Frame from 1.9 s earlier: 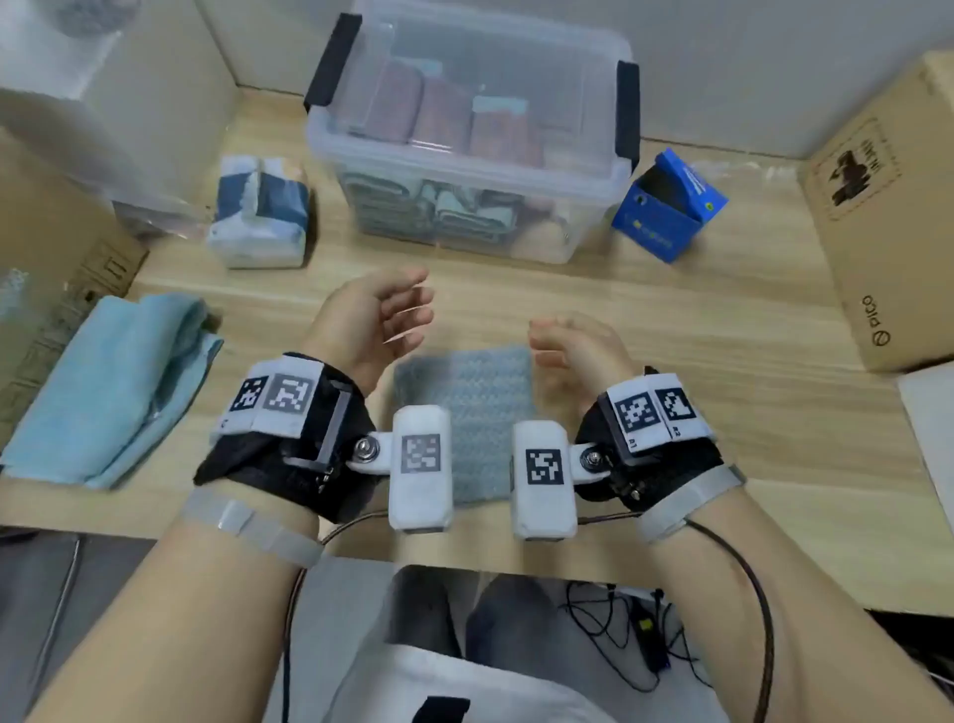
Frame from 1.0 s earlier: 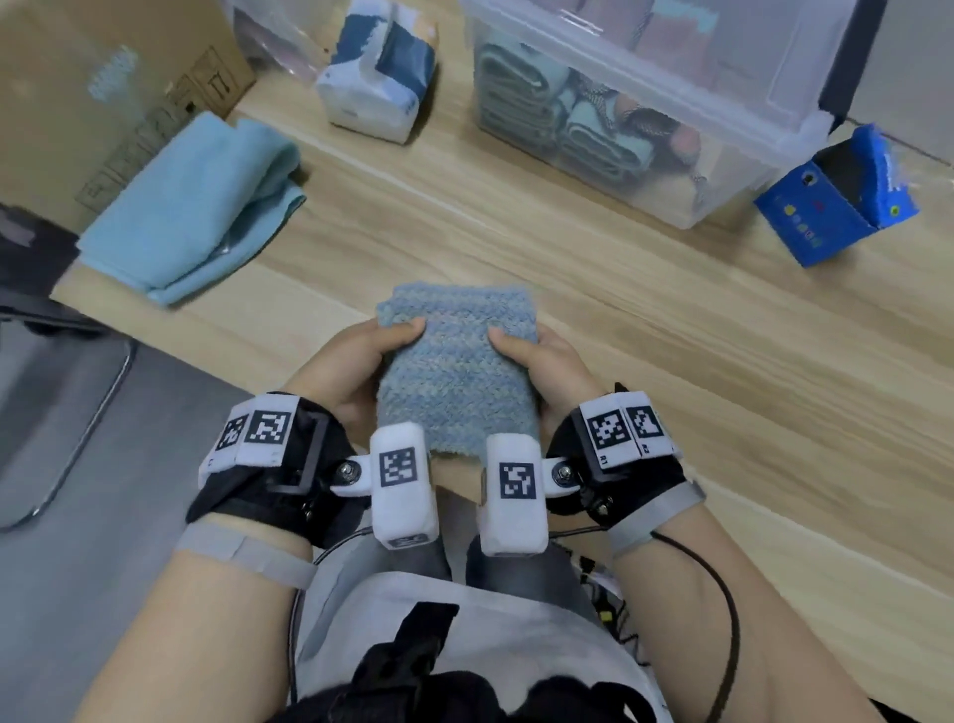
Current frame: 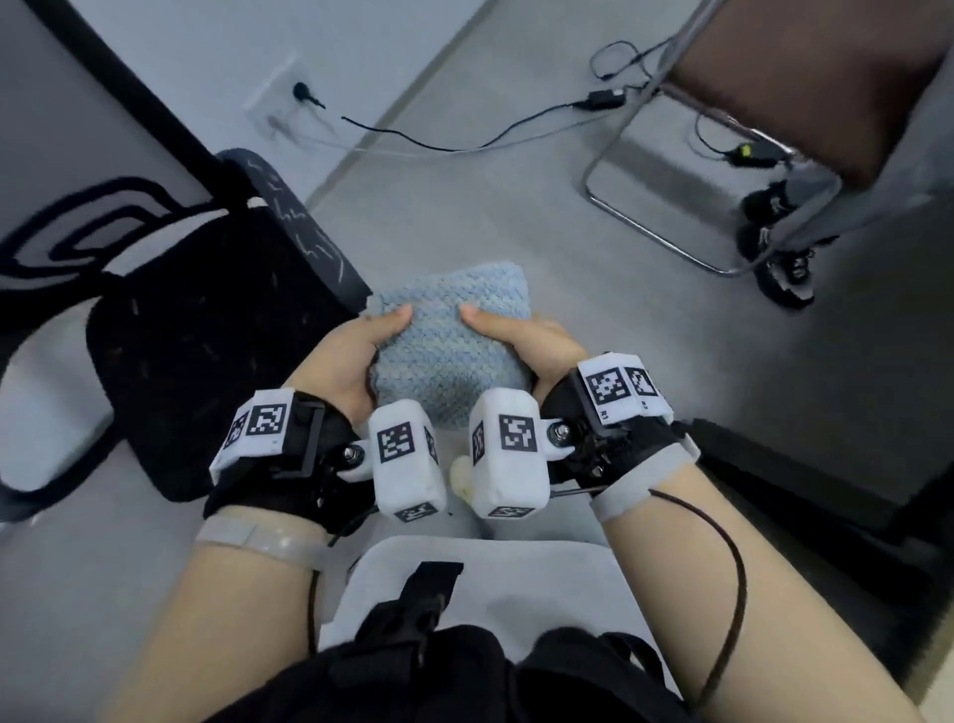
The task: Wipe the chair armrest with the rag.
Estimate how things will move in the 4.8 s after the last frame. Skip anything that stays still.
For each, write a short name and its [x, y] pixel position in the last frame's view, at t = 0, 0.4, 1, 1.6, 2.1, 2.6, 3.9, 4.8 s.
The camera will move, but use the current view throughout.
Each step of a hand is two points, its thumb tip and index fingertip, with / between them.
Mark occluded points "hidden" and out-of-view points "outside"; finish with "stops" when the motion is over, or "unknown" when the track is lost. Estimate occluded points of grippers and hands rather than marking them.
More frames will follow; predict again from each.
light blue knitted rag: [450, 337] [292, 263] [294, 153] [269, 194] [273, 202] [285, 210] [338, 274] [296, 191]
black mesh-back office chair: [209, 343] [209, 343] [209, 343] [209, 343] [209, 343] [209, 343] [221, 339] [230, 354]
left hand: [419, 313]/[447, 320] [260, 262]/[292, 268] [261, 268]/[262, 255] [320, 278]/[322, 273] [322, 291]/[312, 268] [308, 287]/[327, 279] [263, 282]/[328, 270] [332, 283]/[335, 287]
right hand: [457, 316]/[463, 327] [281, 233]/[307, 264] [288, 179]/[289, 164] [273, 213]/[276, 202] [270, 217]/[277, 210] [284, 228]/[291, 223] [364, 306]/[351, 291] [291, 211]/[299, 213]

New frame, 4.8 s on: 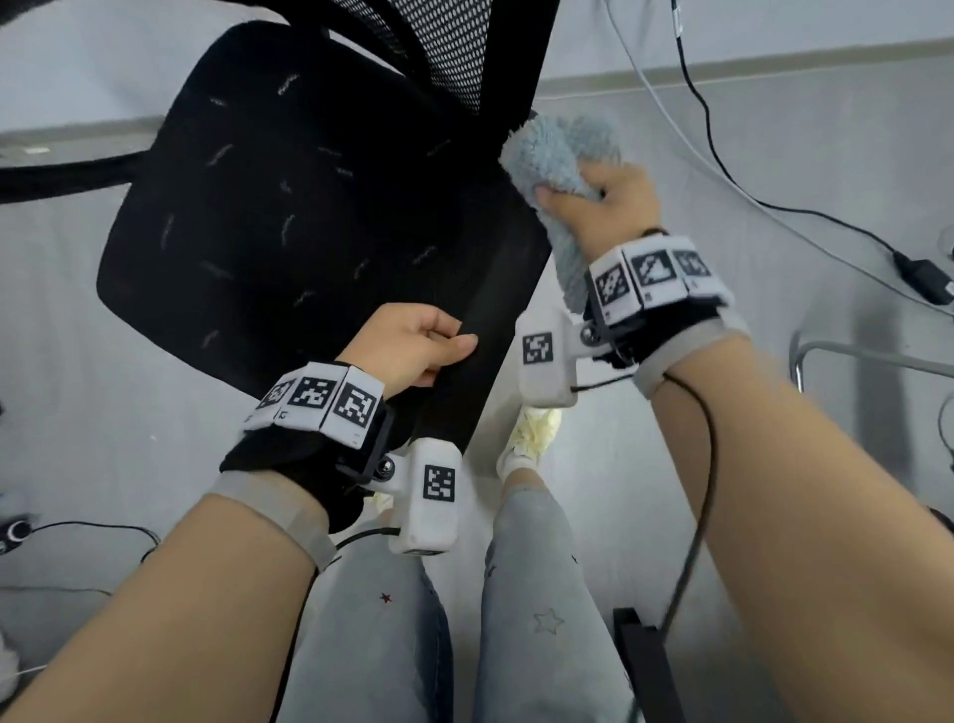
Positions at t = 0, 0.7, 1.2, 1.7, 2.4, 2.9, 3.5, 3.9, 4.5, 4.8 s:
light blue knitted rag: [558, 179] [537, 217] [557, 140] [530, 221] [507, 380] [296, 345] outside outside outside outside
black mesh-back office chair: [306, 224] [301, 219] [305, 220] [307, 223] [303, 225] [303, 225] [303, 225] [308, 198] [305, 185] [307, 218]
left hand: [479, 336]/[476, 335] [474, 337]/[475, 339] [474, 342]/[473, 340] [494, 284]/[498, 304] [331, 379]/[367, 339] [119, 301]/[146, 272] outside outside outside outside
right hand: [522, 189]/[530, 197] [511, 241]/[516, 242] [541, 139]/[531, 119] [510, 242]/[504, 230] [470, 413]/[496, 381] [280, 320]/[273, 331] outside outside outside outside

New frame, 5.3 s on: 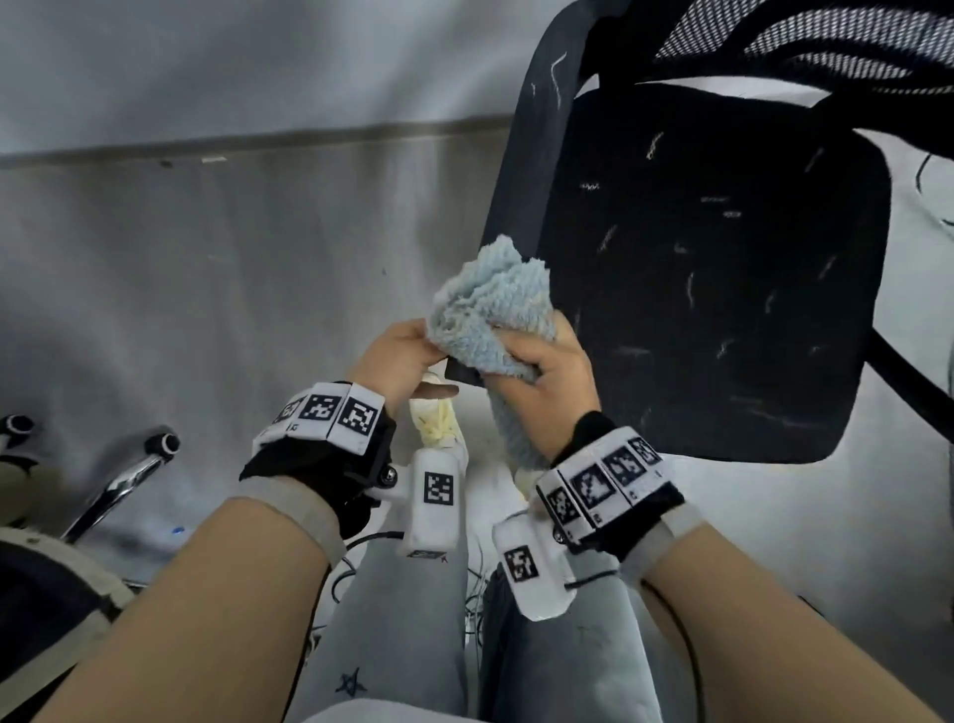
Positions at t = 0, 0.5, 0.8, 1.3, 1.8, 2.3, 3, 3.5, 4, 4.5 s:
light blue knitted rag: [493, 313] [498, 272] [523, 231] [505, 258] [465, 377] [471, 323] [514, 254] [517, 157] [505, 136] [494, 167]
left hand: [462, 341]/[474, 332] [460, 331]/[480, 338] [401, 296]/[483, 322] [373, 282]/[483, 310] [377, 271]/[486, 325] [367, 289]/[484, 308] [479, 311]/[505, 300] [511, 314]/[521, 275] [507, 340]/[499, 266] [502, 368]/[527, 316]
right hand: [472, 364]/[474, 328] [474, 322]/[483, 288] [498, 275]/[509, 247] [484, 306]/[483, 276] [473, 420]/[470, 415] [463, 387]/[458, 355] [494, 295]/[489, 257] [491, 174]/[496, 176] [499, 110]/[512, 104] [496, 137]/[522, 142]

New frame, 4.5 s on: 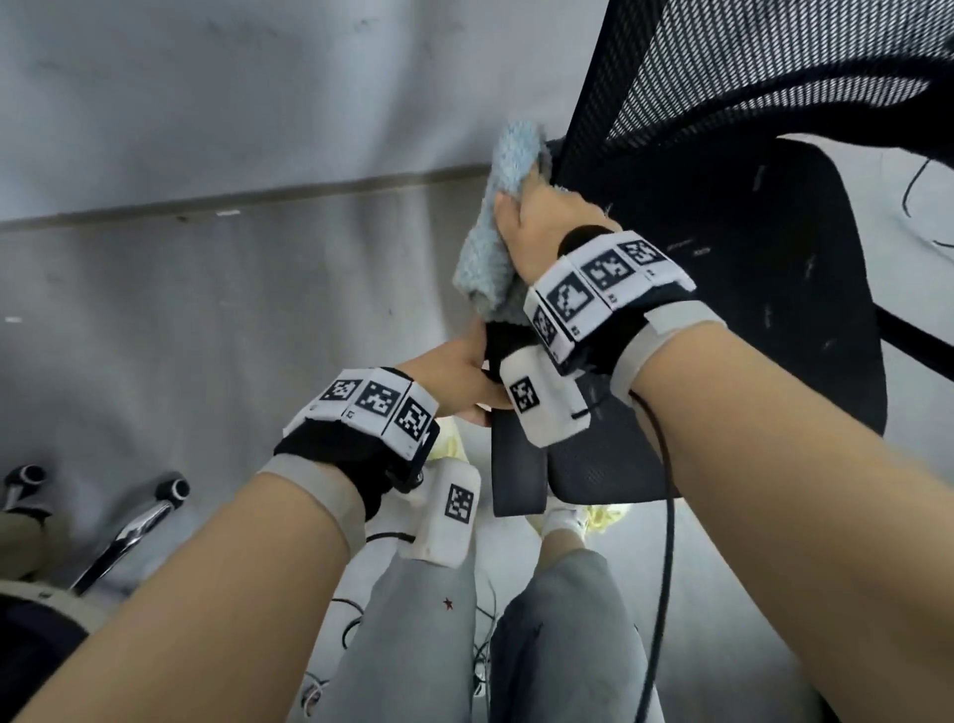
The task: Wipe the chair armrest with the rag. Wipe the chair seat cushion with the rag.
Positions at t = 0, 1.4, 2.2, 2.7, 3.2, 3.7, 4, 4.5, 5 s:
light blue knitted rag: [499, 216] [514, 260] [839, 327] [657, 376] [680, 322] [688, 316] [598, 393] [602, 366] [595, 367]
black mesh-back office chair: [715, 291] [699, 307] [688, 302] stops
left hand: [516, 405]/[537, 354] [490, 310]/[512, 279] [619, 403]/[589, 338] [550, 443]/[524, 379] [543, 444]/[528, 379] [545, 444]/[533, 378] [540, 444]/[532, 402] [545, 445]/[535, 389] [541, 445]/[529, 378]
right hand: [501, 190]/[525, 192] [497, 300]/[481, 273] [860, 353]/[843, 311] [623, 418]/[637, 350] [672, 346]/[666, 301] [683, 345]/[682, 295] [610, 410]/[581, 371] [603, 390]/[592, 344] [600, 382]/[582, 347]

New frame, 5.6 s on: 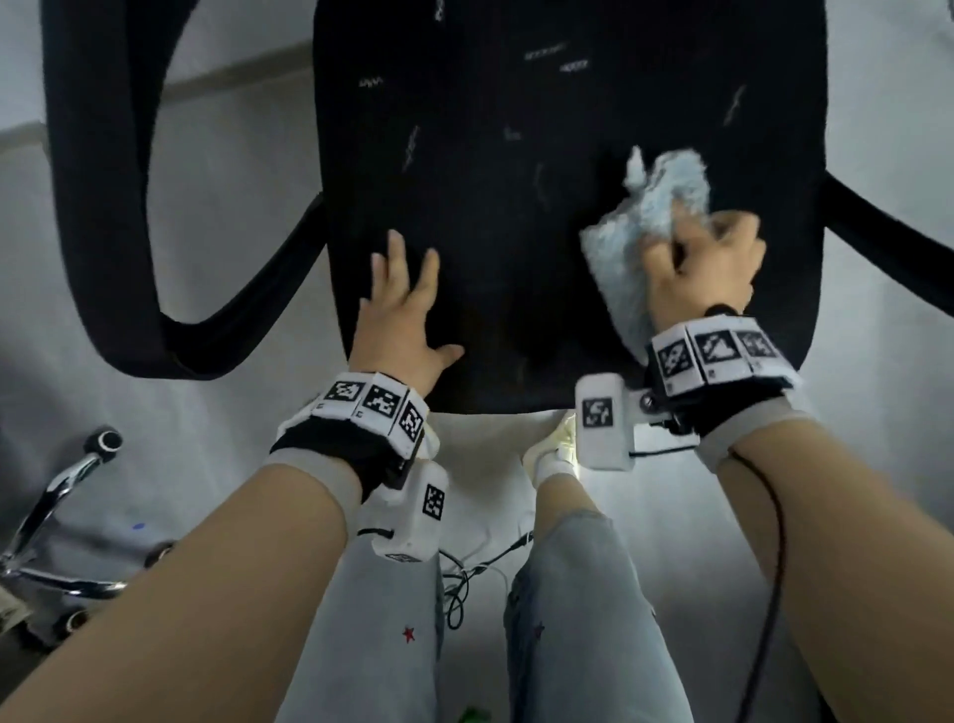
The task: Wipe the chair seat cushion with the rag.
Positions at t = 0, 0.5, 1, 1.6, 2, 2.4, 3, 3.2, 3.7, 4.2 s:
light blue knitted rag: [644, 239] [667, 248] [610, 269] [497, 365] [585, 306] [626, 292] [534, 320] [542, 327] [539, 331] [582, 306]
left hand: [458, 347]/[427, 246] [477, 362]/[477, 256] [464, 364]/[477, 261] [430, 355]/[477, 260] [460, 370]/[485, 263] [463, 369]/[486, 263] [452, 372]/[481, 265] stops
right hand: [653, 241]/[663, 213] [658, 261]/[664, 220] [603, 290]/[612, 241] [485, 421]/[487, 358] [566, 336]/[599, 275] [618, 310]/[648, 263] [542, 356]/[543, 303] [551, 345]/[560, 299] [542, 358]/[542, 315] [594, 330]/[594, 288]

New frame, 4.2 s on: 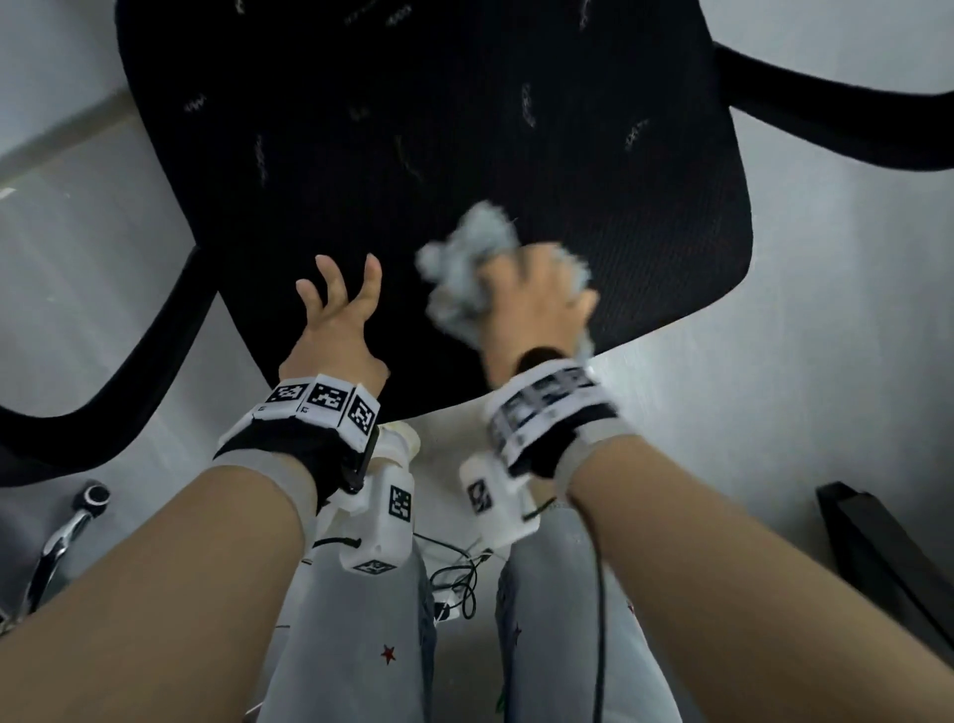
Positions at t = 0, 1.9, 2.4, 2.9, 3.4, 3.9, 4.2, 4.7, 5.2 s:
light blue knitted rag: [484, 276] [411, 128] [428, 136] [445, 144] [407, 140] [398, 162] [408, 170] [546, 208] [538, 196]
left hand: [364, 369]/[371, 255] [430, 290]/[294, 162] [428, 289]/[296, 152] [429, 288]/[281, 150] [450, 252]/[286, 141] [435, 287]/[307, 157] [426, 291]/[293, 152] [522, 288]/[409, 134] [548, 239]/[410, 140]
right hand: [501, 299]/[495, 253] [424, 177]/[385, 110] unknown

